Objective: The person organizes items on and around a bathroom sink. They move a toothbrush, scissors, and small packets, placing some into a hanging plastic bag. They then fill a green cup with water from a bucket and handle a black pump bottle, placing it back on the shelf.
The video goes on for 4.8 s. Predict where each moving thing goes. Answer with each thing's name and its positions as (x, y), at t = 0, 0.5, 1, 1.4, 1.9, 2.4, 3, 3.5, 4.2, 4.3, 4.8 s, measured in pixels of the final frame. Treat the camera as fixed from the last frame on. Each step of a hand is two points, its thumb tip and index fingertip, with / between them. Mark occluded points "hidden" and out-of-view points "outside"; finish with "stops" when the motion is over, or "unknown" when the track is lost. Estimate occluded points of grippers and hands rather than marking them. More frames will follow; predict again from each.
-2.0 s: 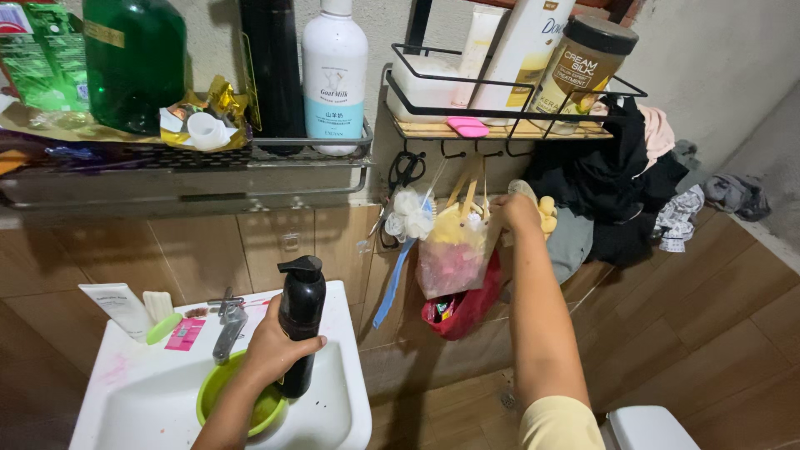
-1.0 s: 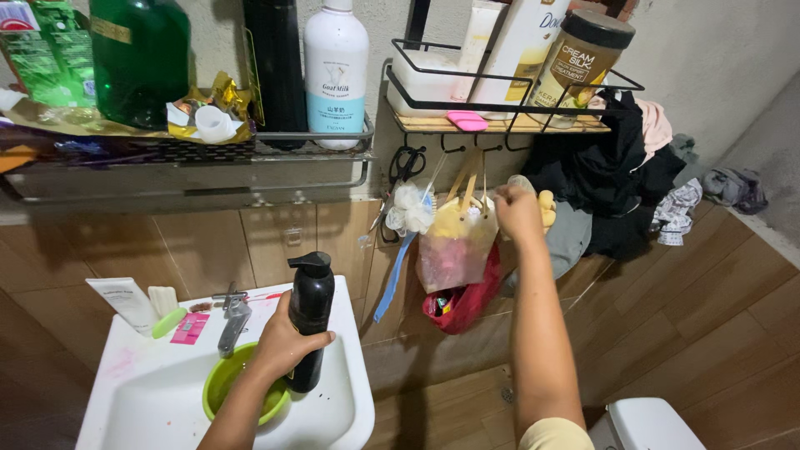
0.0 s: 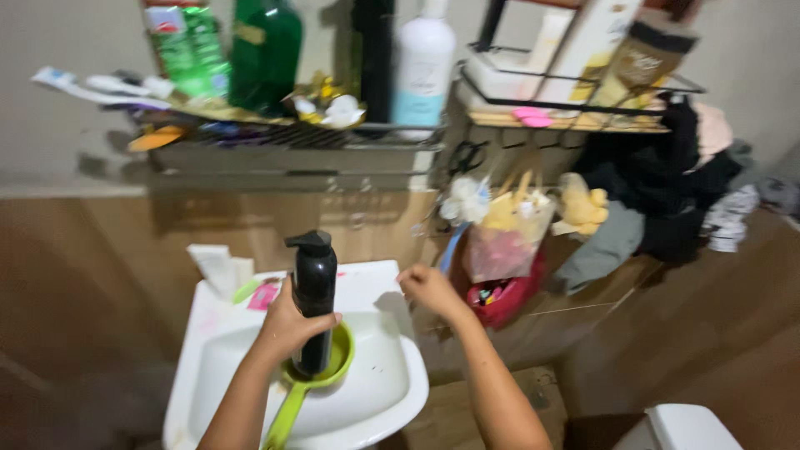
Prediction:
black pump bottle with green label: (314, 307) (217, 350) (225, 360) (228, 359) (208, 363) (201, 359) (212, 357) (221, 357) (214, 349) (217, 345) (259, 333)
left hand: (337, 318)/(315, 280) (240, 362)/(220, 318) (245, 370)/(232, 331) (247, 367)/(230, 330) (229, 373)/(205, 333) (221, 370)/(200, 330) (231, 369)/(214, 333) (243, 368)/(224, 327) (232, 335)/(239, 324) (232, 327)/(238, 330) (280, 338)/(286, 319)
right hand: (404, 280)/(402, 282) (291, 375)/(298, 377) (307, 268)/(301, 270) (275, 261)/(266, 266) (298, 377)/(303, 384) (290, 343)/(291, 349) (287, 345)/(291, 346) (304, 366)/(305, 358) (212, 313)/(203, 314) (188, 331)/(181, 323) (243, 370)/(292, 312)

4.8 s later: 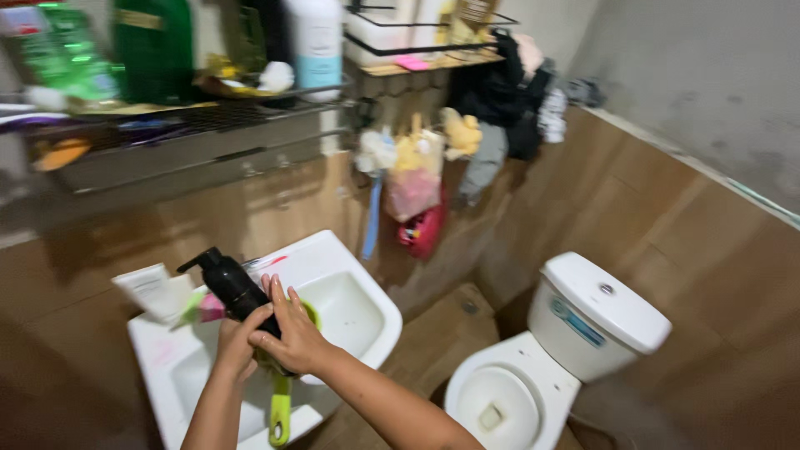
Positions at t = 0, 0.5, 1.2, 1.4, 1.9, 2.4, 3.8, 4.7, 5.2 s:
black pump bottle with green label: (249, 309) (400, 302) (611, 381) (638, 398) (513, 373) (333, 386) outside outside outside
left hand: (268, 309)/(264, 293) (413, 312)/(408, 298) (633, 401)/(624, 387) (666, 418)/(646, 395) (535, 376)/(505, 358) (353, 382)/(318, 370) outside outside outside
right hand: (253, 339)/(276, 278) (401, 363)/(427, 308) (598, 433)/(620, 396) (626, 449)/(649, 411) (518, 428)/(527, 380) (348, 444)/(350, 393) outside outside outside

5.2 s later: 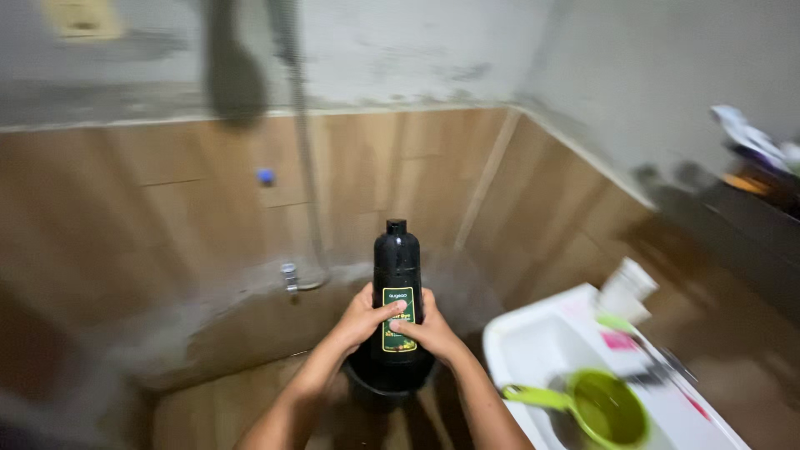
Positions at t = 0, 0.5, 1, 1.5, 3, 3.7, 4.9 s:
black pump bottle with green label: (398, 297) (540, 303) (547, 306) (552, 317) hidden hidden hidden
left hand: (401, 305)/(396, 286) (536, 327)/(532, 289) (557, 324)/(549, 298) (564, 333)/(551, 314) outside outside/(698, 448) outside
right hand: (393, 324)/(407, 292) (516, 326)/(546, 305) (592, 375)/(587, 376) (597, 360)/(593, 366) unknown

